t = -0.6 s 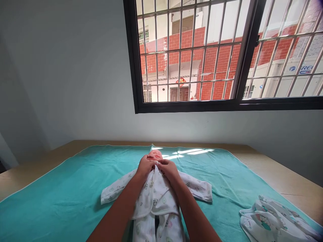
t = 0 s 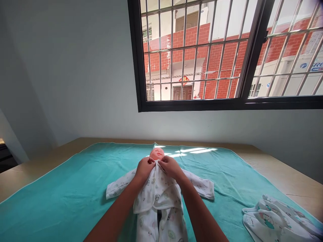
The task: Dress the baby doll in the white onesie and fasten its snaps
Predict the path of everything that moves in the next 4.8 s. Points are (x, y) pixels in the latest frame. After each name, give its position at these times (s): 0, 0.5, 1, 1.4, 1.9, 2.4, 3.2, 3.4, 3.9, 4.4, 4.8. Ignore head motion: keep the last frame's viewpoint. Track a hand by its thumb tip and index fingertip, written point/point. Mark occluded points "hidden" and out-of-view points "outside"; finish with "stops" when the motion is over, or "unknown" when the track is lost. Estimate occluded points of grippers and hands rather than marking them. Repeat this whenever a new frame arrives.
left hand: (155, 164)/(154, 164) (158, 170)/(157, 172) (159, 170)/(158, 173) (159, 165)/(159, 170) (161, 166)/(159, 170) (156, 169)/(155, 166) (152, 180)/(149, 184) (154, 180)/(152, 184) (156, 181)/(152, 186) (158, 182)/(155, 187) (157, 181)/(155, 189)
right hand: (159, 162)/(162, 166) (162, 168)/(162, 171) (163, 167)/(163, 170) (162, 167)/(163, 171) (159, 169)/(161, 170) (161, 168)/(162, 169) (158, 174)/(162, 178) (160, 179)/(162, 184) (159, 180)/(160, 187) stops

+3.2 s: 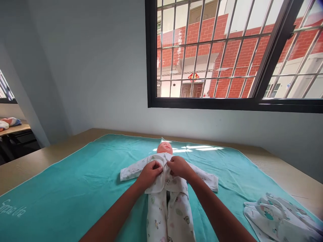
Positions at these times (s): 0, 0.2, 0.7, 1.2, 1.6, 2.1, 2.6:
left hand: (163, 168)/(160, 171) (165, 168)/(162, 171) (166, 169)/(163, 173) (168, 170)/(165, 174) (167, 169)/(164, 176) (170, 170)/(166, 176) (166, 170)/(165, 176)
right hand: (167, 164)/(171, 168) (170, 168)/(171, 172) (169, 169)/(169, 175) (167, 171)/(170, 175) (169, 170)/(170, 175) (168, 173)/(170, 173) (167, 173)/(169, 174)

